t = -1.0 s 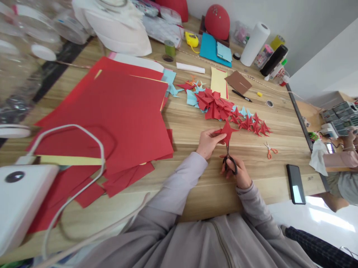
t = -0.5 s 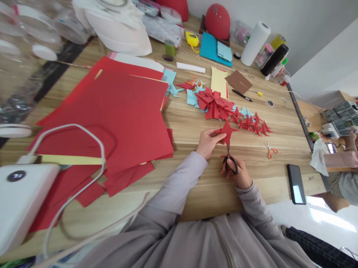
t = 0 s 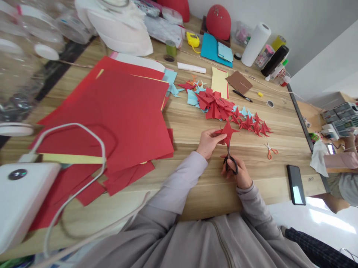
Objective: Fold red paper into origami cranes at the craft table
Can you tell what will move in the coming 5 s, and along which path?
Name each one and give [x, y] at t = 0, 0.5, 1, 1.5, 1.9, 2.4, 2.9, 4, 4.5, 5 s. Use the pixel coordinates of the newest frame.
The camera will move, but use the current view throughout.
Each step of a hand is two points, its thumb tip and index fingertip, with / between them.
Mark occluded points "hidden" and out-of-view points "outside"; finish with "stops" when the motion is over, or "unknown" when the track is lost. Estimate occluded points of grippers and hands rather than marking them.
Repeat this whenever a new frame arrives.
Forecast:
red paper origami star: [228, 131] [228, 131] [228, 132] [228, 132] [227, 131] [227, 131] [227, 132] [225, 130] [219, 127] [221, 129]
black-handled scissors: [229, 158] [229, 158] [229, 158] [229, 158] [229, 158] [229, 158] [229, 158] [256, 154] [258, 158] [258, 158]
left hand: [229, 135]/[226, 133] [229, 135]/[226, 133] [229, 135]/[226, 133] [229, 135]/[226, 133] [228, 133]/[225, 133] [227, 133]/[225, 133] [228, 133]/[225, 134] [224, 134]/[222, 130] [220, 130]/[218, 128] [220, 131]/[217, 128]
right hand: [227, 159]/[220, 157] [227, 160]/[221, 157] [226, 160]/[221, 159] [226, 161]/[222, 160] [226, 161]/[221, 159] [225, 161]/[222, 160] [225, 162]/[223, 160] [256, 157]/[256, 154] [224, 142]/[225, 148] [222, 143]/[222, 148]

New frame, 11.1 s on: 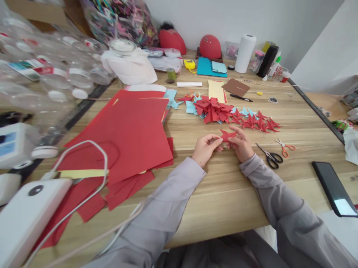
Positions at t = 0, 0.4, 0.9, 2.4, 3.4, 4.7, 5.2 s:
left hand: [226, 139]/[221, 140] [224, 137]/[219, 139] [224, 138]/[219, 140] [224, 137]/[218, 139] [224, 139]/[216, 134] [223, 139]/[217, 136] [222, 137]/[214, 134]

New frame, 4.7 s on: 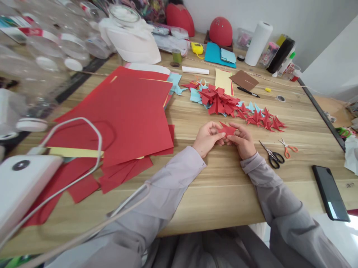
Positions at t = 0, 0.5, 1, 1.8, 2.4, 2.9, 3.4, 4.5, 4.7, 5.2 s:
right hand: [228, 136]/[229, 124] [232, 128]/[237, 118] [227, 135]/[234, 120] [229, 134]/[231, 123] [227, 137]/[230, 123] [229, 131]/[231, 131] [227, 134]/[229, 139] [229, 135]/[228, 140] [231, 131]/[231, 136] [231, 130]/[232, 133]

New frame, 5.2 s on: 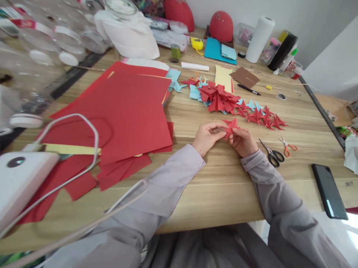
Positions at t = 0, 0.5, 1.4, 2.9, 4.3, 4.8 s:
left hand: [229, 134]/[228, 127] [229, 132]/[229, 129] [230, 135]/[229, 129] [231, 138]/[227, 136] [225, 136]/[221, 134] [225, 135]/[220, 134]
right hand: [231, 128]/[232, 131] [232, 127]/[233, 129] [229, 127]/[229, 131] [227, 138]/[228, 135] [226, 132]/[224, 137] [223, 135]/[221, 135]

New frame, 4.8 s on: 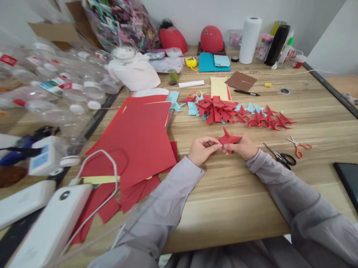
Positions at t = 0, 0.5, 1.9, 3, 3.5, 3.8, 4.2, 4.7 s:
red paper origami star: [228, 140] [226, 138] [226, 135] [226, 135] stops
left hand: [224, 146]/[220, 145] [223, 142]/[218, 142] [222, 140]/[218, 141] [222, 139]/[209, 137] [220, 136]/[210, 136] [223, 140]/[210, 136] stops
right hand: [222, 146]/[222, 146] [223, 143]/[222, 145] [222, 143]/[222, 144] [222, 142]/[222, 146] [223, 141]/[223, 144] [223, 138]/[224, 144] [222, 143]/[222, 146] [223, 142]/[225, 145]

